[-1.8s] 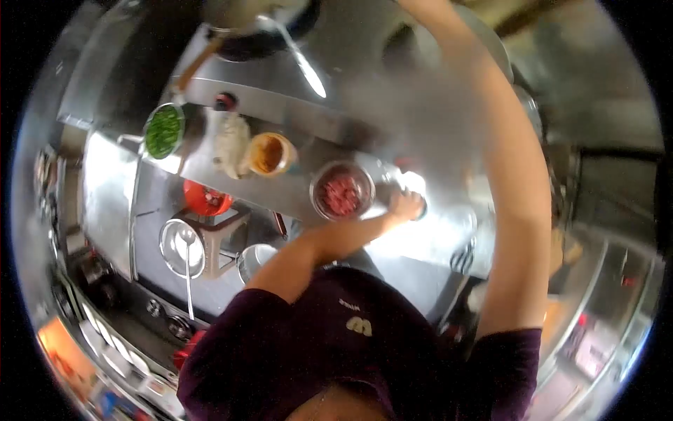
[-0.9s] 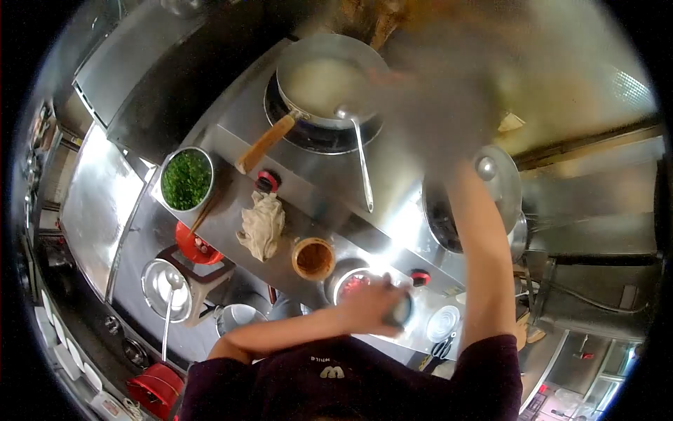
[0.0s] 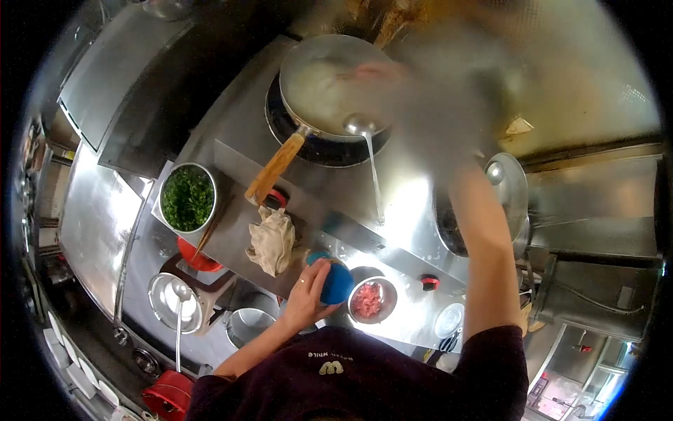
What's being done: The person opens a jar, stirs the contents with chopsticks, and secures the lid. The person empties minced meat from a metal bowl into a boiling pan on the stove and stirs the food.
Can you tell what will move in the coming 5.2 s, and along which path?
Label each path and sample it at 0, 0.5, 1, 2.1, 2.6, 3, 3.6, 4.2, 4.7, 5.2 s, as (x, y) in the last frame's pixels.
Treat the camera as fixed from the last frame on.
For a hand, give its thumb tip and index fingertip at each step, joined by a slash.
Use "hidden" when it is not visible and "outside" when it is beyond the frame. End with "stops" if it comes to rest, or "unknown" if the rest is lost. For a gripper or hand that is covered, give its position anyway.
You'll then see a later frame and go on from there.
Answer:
blue jar lid: (333, 282) (339, 279) (334, 274) (328, 291) outside outside outside (428, 420) (421, 396) (402, 316)
peanut butter jar with teal label: (314, 260) hidden hidden (329, 267) (404, 355) (457, 381) (433, 405) (403, 396) (396, 387) (389, 303)
pair of wooden chopsticks: (352, 76) (329, 95) hidden (484, 297) (452, 406) outside outside (407, 419) (401, 405) (381, 397)
left hand: (337, 302)/(327, 265) (349, 295)/(352, 258) (346, 289)/(338, 248) (335, 303)/(324, 269) outside/(421, 409) outside/(495, 402) outside/(465, 418) outside/(436, 418) (416, 401)/(428, 389) (400, 322)/(405, 311)
right hand: (362, 76)/(362, 72) (347, 93)/(345, 91) (359, 91)/(364, 90) (521, 312)/(509, 297) (466, 404)/(460, 364) (475, 420)/(478, 401) outside/(448, 420) (425, 404)/(417, 403) (418, 392)/(411, 386) (393, 381)/(389, 380)

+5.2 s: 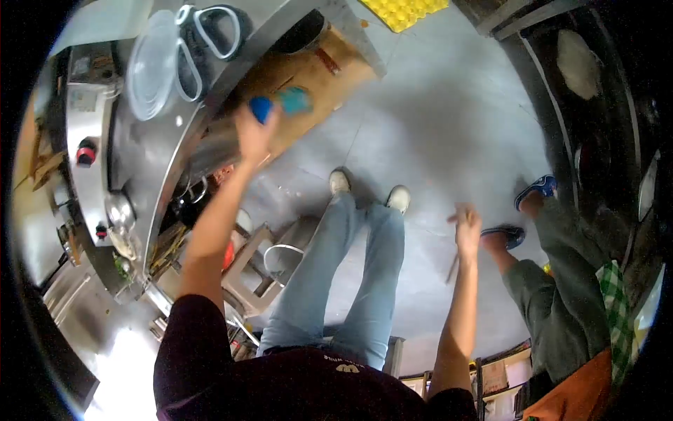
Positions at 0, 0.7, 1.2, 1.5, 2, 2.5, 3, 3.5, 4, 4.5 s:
pair of wooden chopsticks: (454, 263) (460, 295) hidden hidden hidden hidden hidden hidden hidden hidden
long steel ladle: (73, 192) (73, 192) (73, 192) (73, 192) (73, 192) (78, 200) (67, 225) (31, 196) (40, 114) hidden
left hand: (276, 114)/(250, 101) (287, 230)/(287, 224) (140, 306)/(143, 301) (137, 289)/(141, 286) (144, 292)/(148, 289) (86, 223)/(89, 225) (73, 251)/(76, 245) (35, 234)/(38, 233) unknown
right hand: (460, 204)/(455, 208) (488, 270)/(477, 257) unknown

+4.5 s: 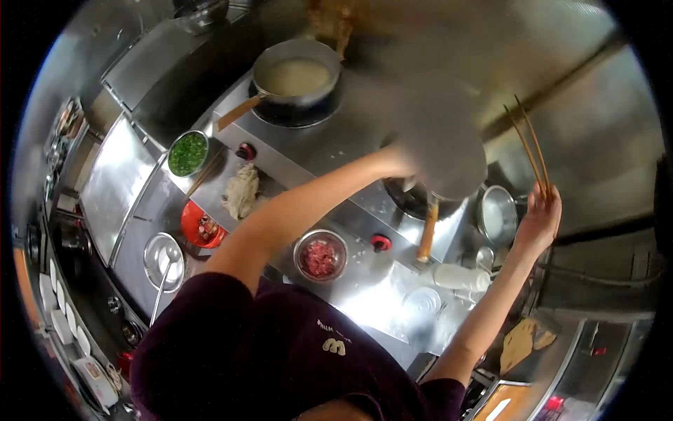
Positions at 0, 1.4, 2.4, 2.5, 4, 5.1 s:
pair of wooden chopsticks: (530, 149) (308, 99) (292, 90) (291, 89) (454, 153) (445, 172)
long steel ladle: hidden (225, 81) (227, 83) (229, 83) (314, 109) (316, 85)
left hand: (435, 154)/(430, 164) (210, 110)/(215, 120) (214, 112)/(219, 121) (217, 112)/(222, 121) (311, 131)/(308, 138) (325, 113)/(328, 114)
right hand: (558, 202)/(552, 187) (318, 66)/(317, 72) (292, 66)/(294, 67) (284, 70)/(285, 71) (458, 156)/(457, 154) (329, 142)/(319, 125)

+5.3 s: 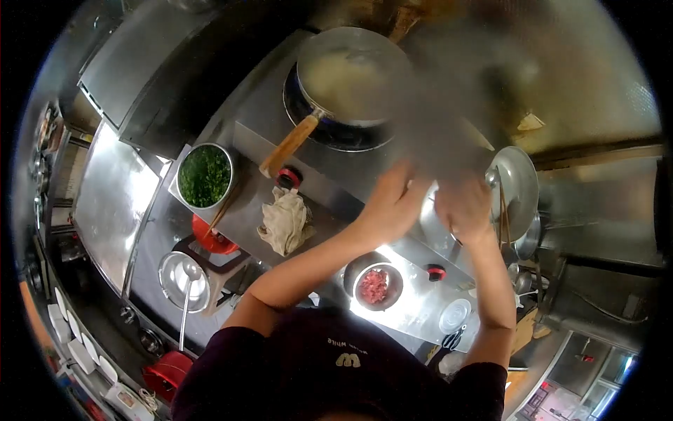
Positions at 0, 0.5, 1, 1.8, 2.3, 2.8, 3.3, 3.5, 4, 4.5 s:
long steel ladle: (381, 95) (332, 76) (412, 97) (407, 93) (385, 90) (384, 102) (351, 76) (356, 80) (370, 92) (383, 111)
left hand: (426, 174)/(426, 162) (221, 177)/(231, 181) (231, 176)/(239, 180) (234, 175)/(243, 182) (234, 175)/(242, 182) (235, 175)/(243, 182) (232, 175)/(241, 182) (232, 177)/(240, 183) (234, 177)/(246, 181) (273, 147)/(284, 154)
right hand: (438, 187)/(437, 173) (366, 106)/(360, 90) (440, 92)/(433, 98) (437, 96)/(431, 94) (459, 102)/(442, 98) (446, 115)/(436, 110) (392, 110)/(387, 93) (415, 101)/(414, 87) (430, 93)/(419, 92) (406, 154)/(404, 135)

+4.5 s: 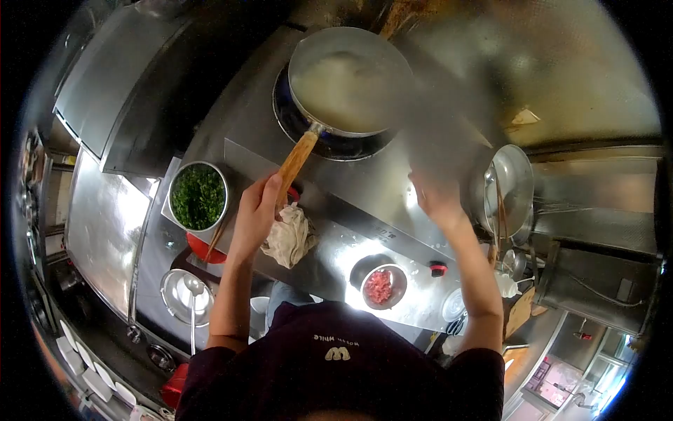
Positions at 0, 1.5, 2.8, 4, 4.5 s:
long steel ladle: (389, 128) (408, 153) (514, 168) (484, 322) (477, 292)
small steel bowl: (384, 286) (384, 286) (384, 286) (409, 293) (445, 251)
minced red meat: (379, 286) (379, 286) (379, 286) (404, 292) (436, 262)
left hand: (277, 177)/(286, 179) (277, 177)/(288, 193) (272, 185)/(279, 178) (387, 299)/(387, 286) (405, 264)/(410, 237)
right hand: (414, 173)/(413, 156) (425, 217)/(425, 200) (556, 234)/(546, 215) (501, 357)/(500, 345) (475, 325)/(488, 321)

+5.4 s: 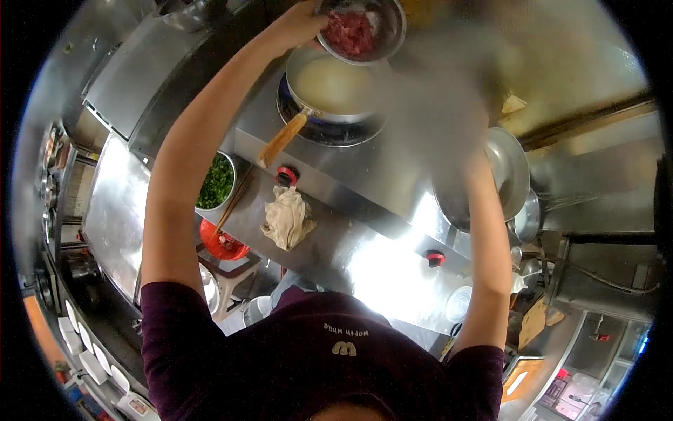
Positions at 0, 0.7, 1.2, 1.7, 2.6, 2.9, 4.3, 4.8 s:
long steel ladle: hidden (369, 70) (379, 82) (353, 99) hidden hidden (363, 78) (354, 88)
small steel bowl: (361, 26) (338, 48) (338, 32) (210, 75) (343, 252) (351, 257) (344, 239) (344, 239)
minced red meat: (349, 34) (333, 69) (337, 91) (336, 97) hidden hidden (321, 71) (318, 68)
left hand: (321, 20)/(323, 10) (316, 39)/(318, 18) (310, 33)/(314, 11) (186, 107)/(190, 104) (326, 253)/(326, 248) (335, 257)/(334, 251) (251, 280)/(257, 284) (244, 288)/(249, 290)
right hand: (450, 95)/(445, 72) (419, 104)/(410, 78) (432, 134)/(424, 108) (400, 112)/(395, 102) (397, 109)/(393, 108) (414, 110)/(411, 108) (405, 87)/(396, 76) (400, 109)/(393, 100)

